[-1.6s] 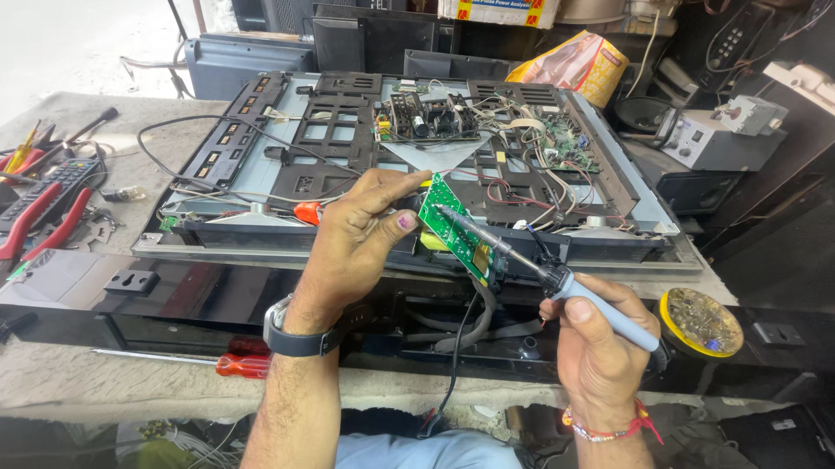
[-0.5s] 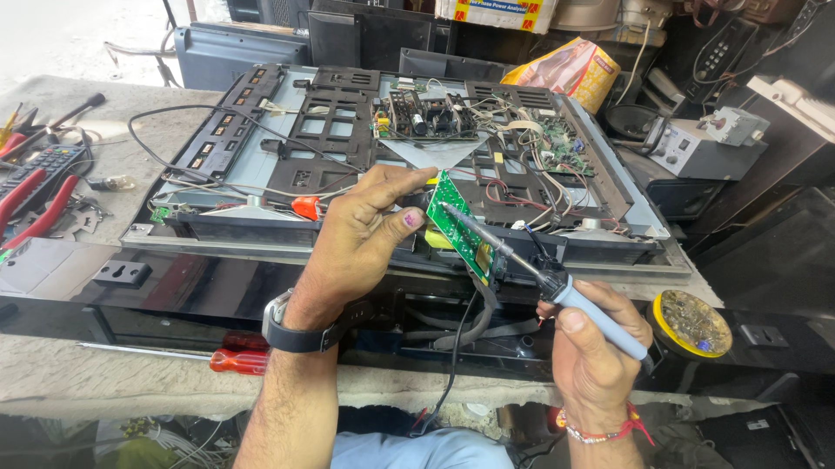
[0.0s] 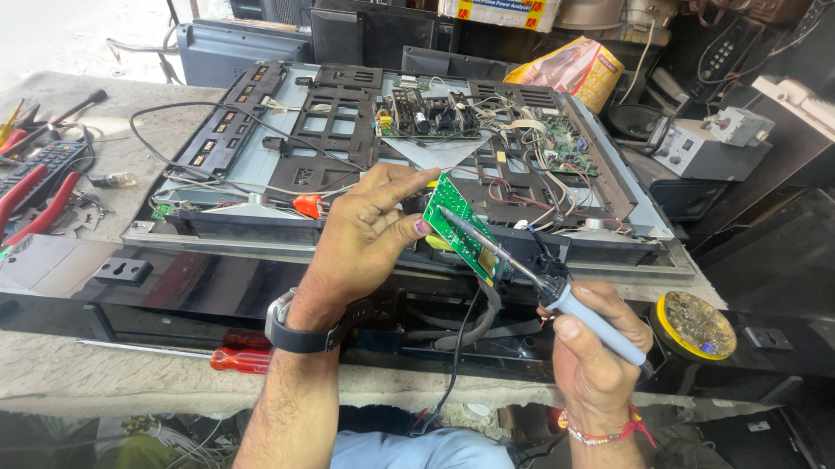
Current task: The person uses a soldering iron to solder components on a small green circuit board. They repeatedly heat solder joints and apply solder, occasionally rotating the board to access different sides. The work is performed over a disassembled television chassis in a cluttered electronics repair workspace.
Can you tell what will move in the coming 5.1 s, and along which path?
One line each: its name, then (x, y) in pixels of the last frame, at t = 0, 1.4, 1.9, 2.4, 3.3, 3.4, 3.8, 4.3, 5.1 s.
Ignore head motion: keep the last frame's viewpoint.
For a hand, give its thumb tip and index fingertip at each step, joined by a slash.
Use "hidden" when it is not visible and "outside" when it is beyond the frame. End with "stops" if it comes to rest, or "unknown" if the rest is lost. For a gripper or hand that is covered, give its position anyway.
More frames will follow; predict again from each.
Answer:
soldering iron with light blue handle: (551, 289) (562, 288) (600, 304) (740, 327) (698, 202) (698, 197) (605, 143) (571, 140) (568, 145)
small green circuit board: (459, 229) (471, 233) (487, 236) (555, 249) (596, 271) (595, 265) (536, 217) (511, 215) (510, 213)
black cylindrical capacitor: (415, 203) (429, 206) (448, 210) (527, 201) (557, 217) (558, 211) outside hidden hidden
left hand: (427, 225)/(440, 171) (429, 227)/(449, 178) (460, 228)/(465, 174) (543, 221)/(540, 187) (558, 236)/(561, 196) (556, 220)/(567, 181) (813, 351)/outside (707, 291)/(716, 283) (678, 283)/(684, 262)
right hand: (566, 325)/(579, 297) (578, 323)/(588, 295) (617, 343)/(633, 316) (775, 374)/(767, 345) (590, 295)/(710, 209) (590, 288)/(707, 201) (495, 248)/(585, 178) (464, 233)/(554, 152) (467, 232)/(548, 160)

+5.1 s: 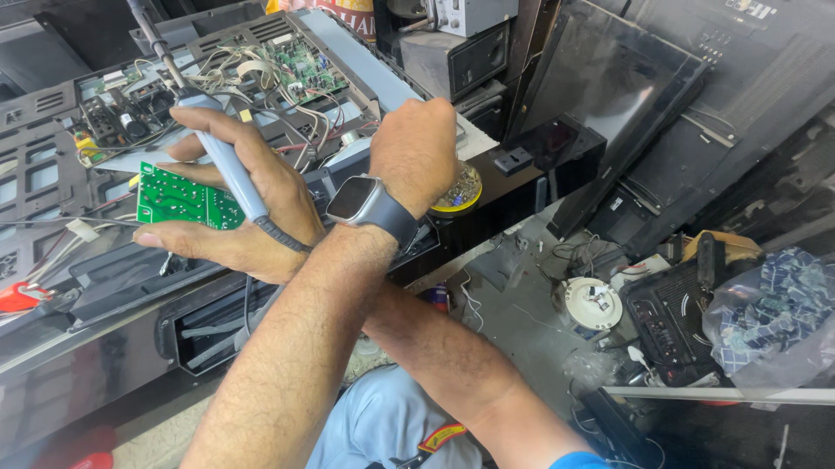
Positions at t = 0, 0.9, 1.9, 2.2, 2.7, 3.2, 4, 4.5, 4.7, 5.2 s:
soldering iron with light blue handle: (193, 100) (319, 78) (275, 77) (272, 77) (270, 77) (269, 73) (413, 198) (400, 200) stops
small green circuit board: (189, 202) (301, 207) (276, 197) (275, 194) (272, 184) (273, 169) (250, 208) stops
dark capacitor with light blue stripe: hidden (205, 142) (227, 179) (229, 174) (223, 171) (228, 160) (191, 180) stops
left hand: (441, 157)/(437, 135) (200, 147)/(179, 110) (224, 186)/(217, 161) (221, 180)/(220, 156) (230, 184)/(211, 162) (237, 177)/(218, 145) (193, 200)/(170, 165) stops
right hand: (155, 246)/(185, 127) (318, 209)/(357, 76) (292, 205)/(331, 62) (290, 198)/(328, 62) (288, 195)/(326, 63) (283, 184)/(324, 58) (445, 208)/(427, 191) (430, 211)/(421, 194) stops

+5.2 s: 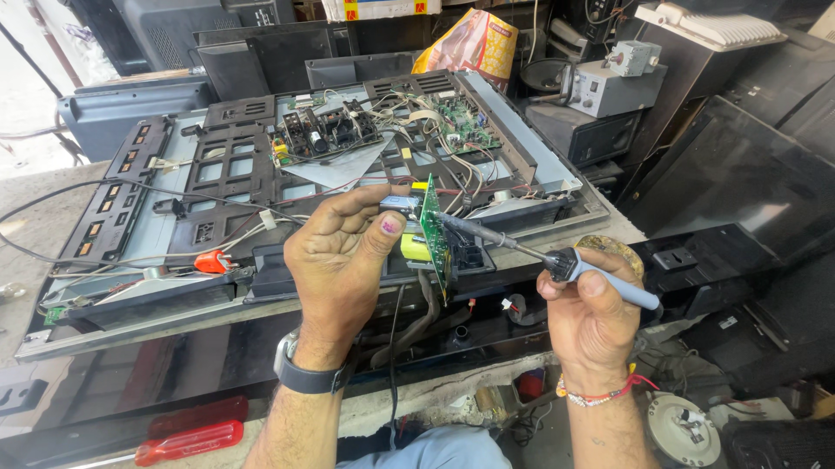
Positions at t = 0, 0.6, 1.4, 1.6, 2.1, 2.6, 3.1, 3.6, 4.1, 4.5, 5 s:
soldering iron with light blue handle: (562, 264) (566, 266) (573, 263) (586, 260) (660, 257) (688, 257) (676, 257) (694, 253) (683, 252) (678, 252) (670, 249)
small green circuit board: (434, 238) (436, 238) (440, 240) (446, 239) (492, 224) (491, 226) (484, 226) (486, 223) (467, 221) (460, 222) (455, 223)
dark capacitor with light blue stripe: (399, 203) (403, 202) (409, 203) (420, 202) (485, 202) (488, 209) (482, 204) (484, 206) (464, 206) (454, 207) (450, 206)
left hand: (395, 220)/(387, 187) (400, 220)/(391, 186) (404, 222)/(394, 190) (414, 220)/(404, 188) (480, 218)/(469, 182) (491, 229)/(469, 191) (475, 220)/(466, 182) (483, 226)/(470, 200) (468, 225)/(451, 202) (455, 224)/(442, 198) (452, 229)/(437, 197)
right hand: (594, 282)/(583, 261) (596, 283)/(588, 261) (608, 282)/(592, 258) (621, 278)/(601, 256) (701, 264)/(672, 263) (730, 262)/(695, 267) (720, 265)/(689, 270) (734, 258)/(703, 260) (723, 261)/(691, 261) (718, 262)/(688, 262) (711, 258)/(678, 257)

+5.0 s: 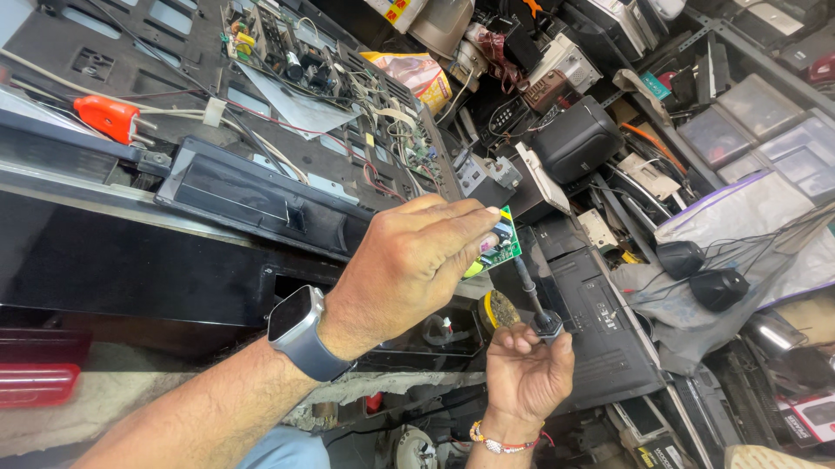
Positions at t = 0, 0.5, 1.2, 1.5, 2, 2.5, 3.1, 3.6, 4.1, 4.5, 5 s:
soldering iron with light blue handle: (548, 324) (570, 322) (523, 179) (520, 186) (514, 182) (513, 180) (676, 301) (736, 444) (682, 430) stops
small green circuit board: (497, 245) (490, 246) (492, 241) (496, 245) (485, 244) (461, 262) (521, 261) (525, 341) (524, 337) stops
dark capacitor with light blue stripe: (501, 229) (498, 228) (496, 231) (503, 236) (495, 233) (479, 232) (519, 243) (535, 321) (534, 317) (533, 319) (530, 330)
left hand: (488, 248)/(493, 216) (479, 242)/(489, 212) (478, 246)/(488, 218) (487, 251)/(495, 220) (475, 255)/(488, 232) (467, 258)/(499, 207) (510, 265)/(520, 217) (524, 335)/(526, 294) (518, 329)/(526, 287) (521, 330)/(526, 287) (530, 383)/(531, 282)
right hand: (571, 340)/(550, 331) (598, 348)/(572, 325) (492, 264)/(537, 188) (492, 273)/(534, 193) (480, 271)/(522, 187) (475, 267)/(517, 184) (706, 348)/(697, 327) outside (738, 454)/(713, 465) (734, 451)/(706, 457) (735, 445)/(705, 455)

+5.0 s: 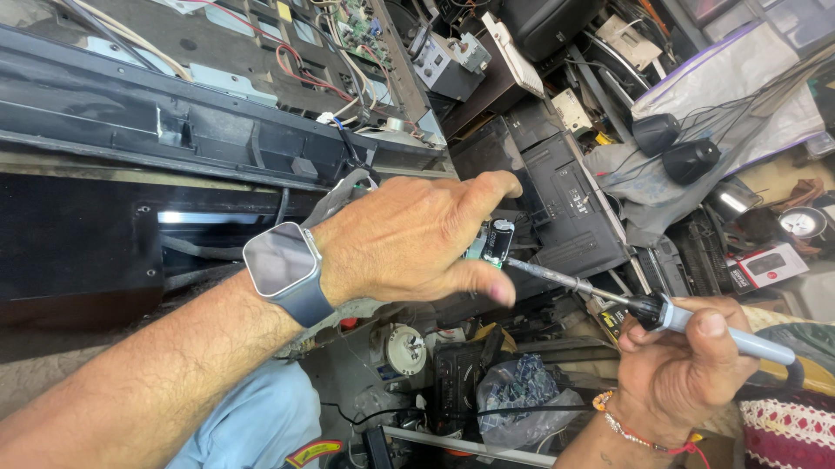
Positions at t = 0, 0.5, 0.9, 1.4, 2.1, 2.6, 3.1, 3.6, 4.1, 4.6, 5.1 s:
soldering iron with light blue handle: (651, 311) (661, 313) (659, 305) (658, 304) (666, 318) (670, 325) (667, 317) (671, 310) (672, 313) (665, 299) (705, 305)
small green circuit board: (488, 248) (479, 246) (482, 245) (481, 247) (483, 246) (484, 249) (483, 248) (489, 249) (488, 250) (484, 246) (474, 216)
dark capacitor with light blue stripe: (500, 238) (495, 230) (496, 229) (495, 229) (497, 229) (497, 233) hidden hidden hidden (493, 235) (479, 200)
left hand: (502, 295)/(499, 181) (482, 319)/(499, 182) (491, 313)/(493, 190) (493, 312)/(488, 194) (492, 310)/(489, 196) (495, 302)/(495, 201) (499, 290)/(488, 223) (502, 274)/(488, 226) (506, 277)/(490, 224) (503, 285)/(495, 215) (503, 249)/(482, 175)
right hand: (708, 323)/(676, 333) (720, 328)/(685, 334) (719, 322)/(685, 326) (718, 320)/(683, 328) (733, 342)/(697, 339) (742, 353)/(710, 337) (740, 344)/(706, 332) (745, 336)/(709, 329) (740, 336)/(705, 334) (734, 314)/(700, 314) (755, 331)/(705, 333)

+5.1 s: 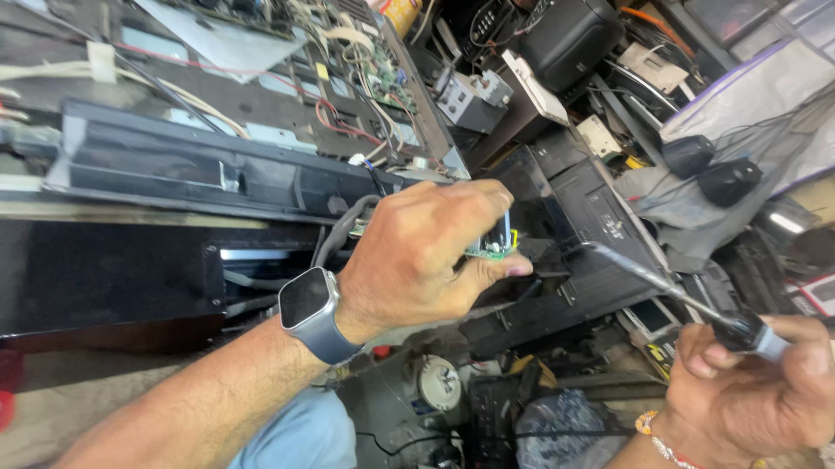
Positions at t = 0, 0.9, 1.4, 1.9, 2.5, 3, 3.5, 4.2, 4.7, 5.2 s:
soldering iron with light blue handle: (744, 331) (485, 265) (488, 261) (493, 259) (526, 295) (546, 320) (558, 332) (559, 332) (565, 347) (546, 316)
small green circuit board: (493, 246) (394, 171) (400, 174) (402, 175) (438, 199) (494, 243) (502, 260) (501, 257) (476, 261) (445, 259)
dark capacitor with light blue stripe: (497, 232) hidden hidden hidden (442, 163) (481, 225) (503, 248) (502, 246) (476, 237) (492, 290)
left hand: (522, 277)/(499, 210) (389, 82)/(386, 95) (397, 88)/(397, 98) (404, 95)/(400, 101) (422, 165)/(431, 146) (482, 255)/(470, 191) (498, 299)/(493, 215) (489, 274)/(491, 212) (477, 280)/(474, 197) (433, 307)/(467, 290)
right hand: (801, 359)/(747, 361) (497, 300)/(508, 276) (502, 291)/(508, 271) (514, 288)/(515, 266) (550, 332)/(546, 306) (573, 344)/(555, 320) (585, 354)/(561, 335) (586, 351)/(563, 333) (591, 382)/(577, 353) (572, 345)/(557, 321)

